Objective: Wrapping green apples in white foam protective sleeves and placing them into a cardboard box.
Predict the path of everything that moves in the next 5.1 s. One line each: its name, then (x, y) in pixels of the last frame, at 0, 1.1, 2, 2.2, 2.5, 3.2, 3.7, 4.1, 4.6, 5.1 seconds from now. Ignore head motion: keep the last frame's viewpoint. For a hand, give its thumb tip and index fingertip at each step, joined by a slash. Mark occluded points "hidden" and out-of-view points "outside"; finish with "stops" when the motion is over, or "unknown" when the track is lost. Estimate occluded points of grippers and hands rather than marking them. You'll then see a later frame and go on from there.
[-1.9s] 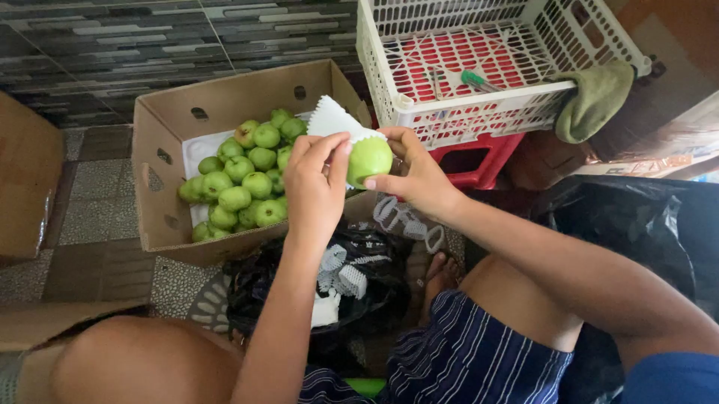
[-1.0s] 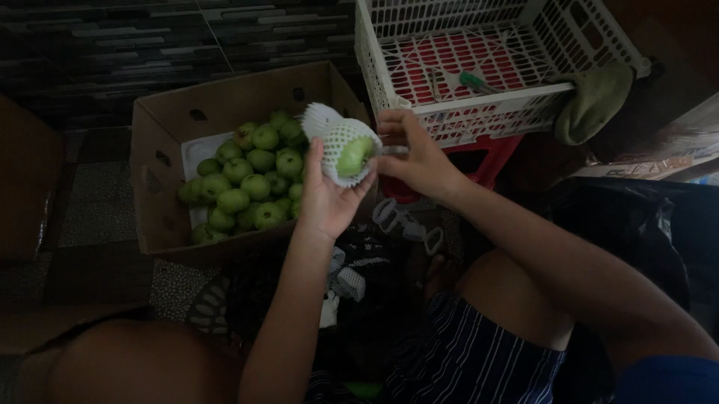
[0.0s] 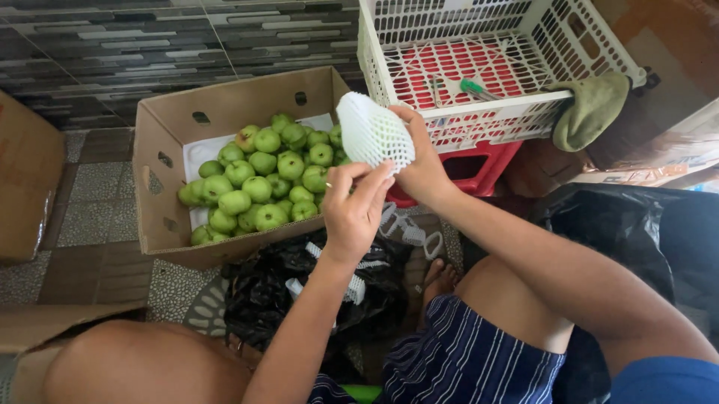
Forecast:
green apple: (382, 140) (383, 128) (389, 109) (393, 109) (394, 109) (387, 131) (382, 124) (354, 141) stops
white foam net sleeve: (374, 134) (382, 128) (393, 119) (397, 119) (400, 120) (390, 133) (387, 131) (365, 146) (367, 153) (359, 152)
left hand: (388, 177)/(391, 164) (366, 166)/(334, 131) (373, 163)/(363, 131) (366, 165)/(365, 134) (385, 170)/(367, 129) (356, 136)/(357, 134) (357, 165)/(351, 146) (322, 130)/(358, 124) (369, 142)/(336, 131) (372, 143)/(342, 127)
right hand: (377, 162)/(393, 107) (382, 144)/(390, 107) (397, 139)/(421, 103) (398, 142)/(418, 105) (408, 148)/(423, 113) (419, 179)/(423, 149) (390, 159)/(386, 127) (389, 156)/(379, 124) (374, 175)/(379, 113) (359, 175)/(378, 116)

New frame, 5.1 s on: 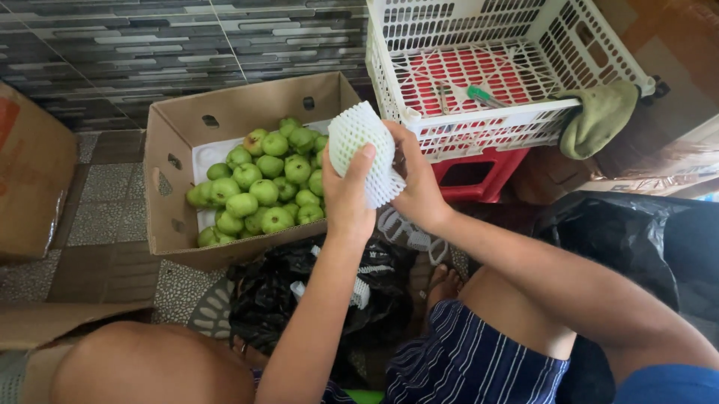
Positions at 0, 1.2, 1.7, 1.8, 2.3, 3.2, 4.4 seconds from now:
green apple: (361, 144) (400, 113) (389, 118) (376, 132) (348, 146) (333, 188) (342, 226)
white foam net sleeve: (364, 153) (401, 119) (391, 129) (379, 142) (359, 151) (342, 188) (359, 236)
scissors with blue and pink handles: (445, 108) (445, 108) (445, 108) (445, 108) (445, 108) (445, 114) (387, 186)
left hand: (377, 143)/(348, 129) (397, 167)/(402, 163) (364, 137)/(329, 118) (356, 121)/(350, 110) (328, 137)/(350, 137) (331, 194)/(323, 174) (316, 228)/(352, 177)
right hand: (363, 175)/(383, 118) (401, 139)/(430, 92) (390, 151)/(420, 97) (375, 163)/(401, 104) (405, 159)/(398, 146) (439, 135)/(453, 129) (406, 176)/(399, 175)

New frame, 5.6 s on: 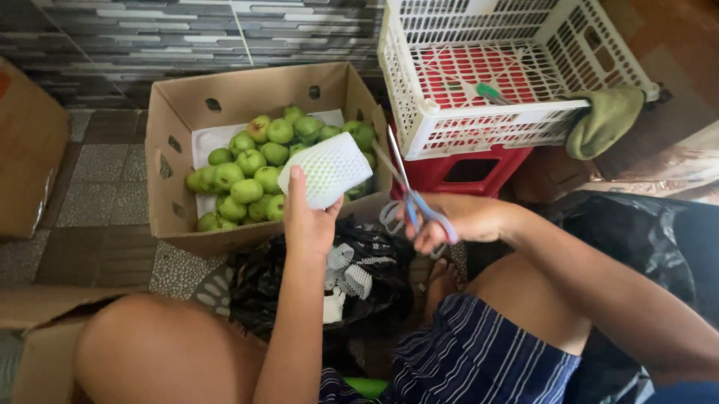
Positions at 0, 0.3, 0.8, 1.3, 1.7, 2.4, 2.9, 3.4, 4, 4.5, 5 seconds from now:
green apple: (315, 176) (309, 174) (324, 175) (325, 170) (322, 166) (323, 164) (323, 162) (281, 158) (319, 168) (337, 175) (335, 169)
white foam net sleeve: (326, 171) (321, 168) (338, 173) (338, 168) (334, 165) (334, 160) (331, 160) (293, 152) (331, 165) (349, 171) (347, 165)
scissors with blue and pink handles: (410, 194) (391, 231) (382, 213) (383, 205) (381, 204) (381, 198) (381, 197) (377, 224) (386, 203) (386, 193) (385, 187)
left hand: (294, 167)/(307, 165) (295, 165)/(297, 162) (336, 169)/(313, 155) (341, 163)/(312, 148) (335, 158)/(310, 145) (332, 153)/(313, 147) (331, 151)/(315, 147) (287, 146)/(277, 146) (327, 158)/(313, 154) (347, 160)/(327, 155) (344, 158)/(325, 151)
right hand: (426, 229)/(400, 220) (416, 268)/(395, 264) (394, 249)/(383, 249) (387, 240)/(380, 244) (384, 249)/(386, 246) (383, 237)/(385, 238) (382, 239)/(386, 239) (400, 265)/(389, 268) (394, 244)/(390, 251) (393, 228)/(383, 232) (388, 223)/(390, 230)

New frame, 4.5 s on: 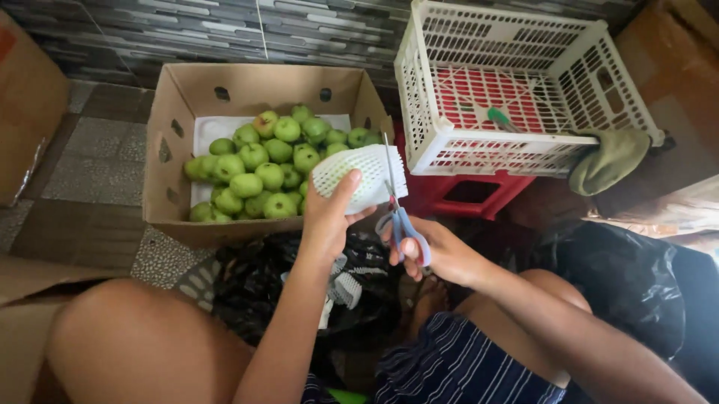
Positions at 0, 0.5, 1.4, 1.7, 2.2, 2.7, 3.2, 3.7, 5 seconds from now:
green apple: (346, 182) (345, 176) (360, 190) (348, 183) (310, 169) (315, 173) (343, 185) (339, 180) (353, 186)
white foam net sleeve: (358, 180) (358, 172) (371, 189) (362, 182) (324, 164) (330, 170) (355, 182) (354, 178) (367, 186)
scissors with blue and pink handles: (397, 206) (395, 201) (407, 194) (415, 186) (403, 215) (386, 236) (393, 219) (396, 218) (404, 212)
left hand: (360, 168)/(337, 160) (357, 166)/(336, 156) (375, 186)/(354, 161) (361, 177)/(344, 161) (314, 159)/(305, 154) (327, 170)/(303, 153) (350, 179)/(335, 162) (339, 174)/(336, 164) (348, 181)/(351, 171)
right hand: (398, 242)/(386, 245) (393, 237)/(392, 243) (405, 224)/(406, 235) (413, 223)/(401, 228) (399, 270)/(395, 256) (388, 277)/(381, 274) (386, 253)/(385, 258) (390, 253)/(392, 261) (397, 239)/(394, 254)

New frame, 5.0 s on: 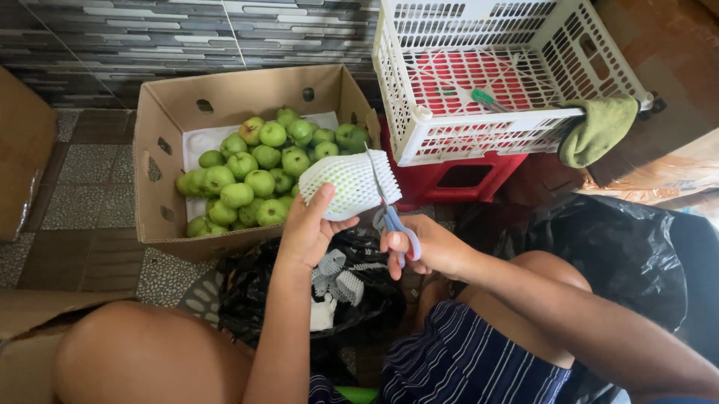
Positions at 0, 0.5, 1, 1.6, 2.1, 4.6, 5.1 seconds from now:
green apple: (335, 186) (338, 188) (337, 195) (325, 203) (314, 207) outside hidden
white foam net sleeve: (348, 184) (351, 186) (349, 193) (334, 202) (321, 208) outside hidden
left hand: (328, 181)/(332, 171) (333, 183)/(337, 175) (332, 189)/(337, 183) (321, 199)/(332, 192) (303, 203)/(319, 196) outside outside

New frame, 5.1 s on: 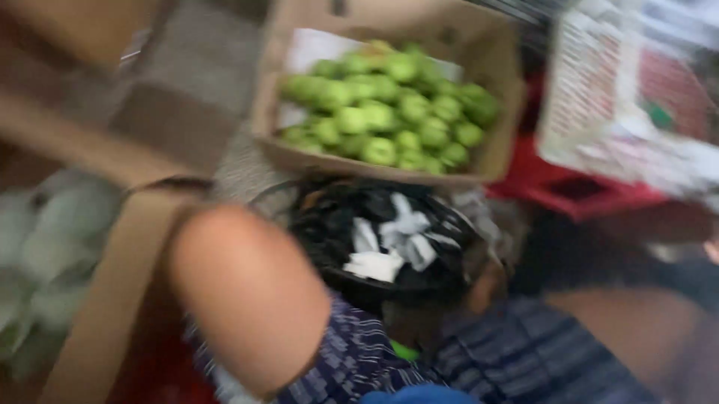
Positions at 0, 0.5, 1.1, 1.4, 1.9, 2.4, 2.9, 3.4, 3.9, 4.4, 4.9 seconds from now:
scissors with blue and pink handles: hidden outside (671, 133) (636, 120) (634, 116) (628, 107) (717, 179) (539, 212) (535, 204) (617, 207) (643, 101)
green apple with a long stem: (352, 120) (352, 120) (352, 120) (351, 114) (386, 50) (442, 47) (487, 106) (524, 175) (535, 180) (526, 171) (494, 141)
left hand: (87, 185)/(63, 180) (293, 61)/(288, 65) (352, 111)/(332, 98) (371, 122)/(344, 107) (373, 25)/(397, 42) (413, 18)/(456, 48) (464, 79)/(489, 80) (505, 132)/(525, 141) (520, 138)/(540, 148) (502, 127)/(531, 144) (464, 105)/(491, 122)
right hand: outside/(711, 67) outside (620, 132)/(620, 134) (630, 136)/(636, 143) (613, 129)/(623, 133) (619, 133)/(633, 143) (662, 196)/(665, 191) (512, 281)/(538, 231) (510, 262)/(535, 220) (573, 217)/(603, 197) (625, 116)/(639, 119)

